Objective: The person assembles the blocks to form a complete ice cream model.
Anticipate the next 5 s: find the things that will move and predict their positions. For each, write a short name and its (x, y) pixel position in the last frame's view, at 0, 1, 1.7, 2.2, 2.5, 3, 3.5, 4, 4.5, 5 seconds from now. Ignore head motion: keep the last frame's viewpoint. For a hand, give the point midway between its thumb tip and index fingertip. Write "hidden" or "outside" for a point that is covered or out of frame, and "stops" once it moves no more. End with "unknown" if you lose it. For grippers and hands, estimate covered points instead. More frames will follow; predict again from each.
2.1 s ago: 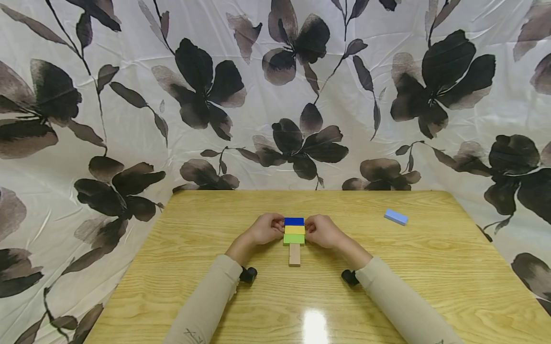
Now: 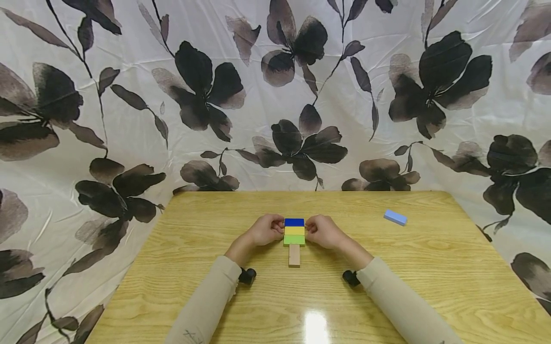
left hand: (276, 226) (274, 231) (282, 236) (284, 237) stops
right hand: (298, 229) (322, 226) (352, 216) (375, 210) (382, 208) (393, 213) (394, 217) (393, 220) (392, 223) (385, 221)

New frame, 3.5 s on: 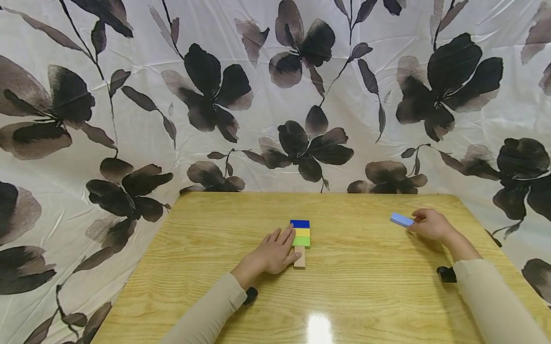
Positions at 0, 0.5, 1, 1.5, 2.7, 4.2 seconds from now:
light blue block: (401, 221) (402, 220) (401, 221) (395, 219) (356, 220) (320, 219)
right hand: (400, 220) (399, 223) (399, 225) (391, 223) (353, 223) (318, 221)

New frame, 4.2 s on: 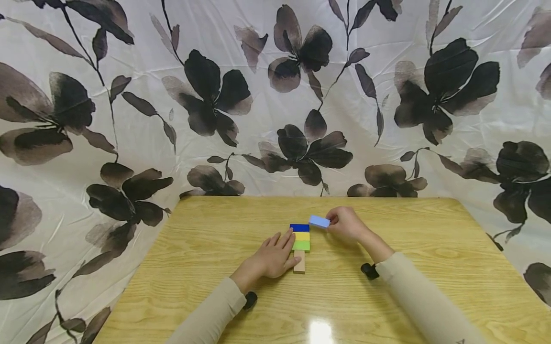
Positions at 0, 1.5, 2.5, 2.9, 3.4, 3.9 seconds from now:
light blue block: (319, 223) (303, 219) stops
right hand: (318, 224) (301, 219) (300, 222) (300, 223) (299, 222) (304, 220)

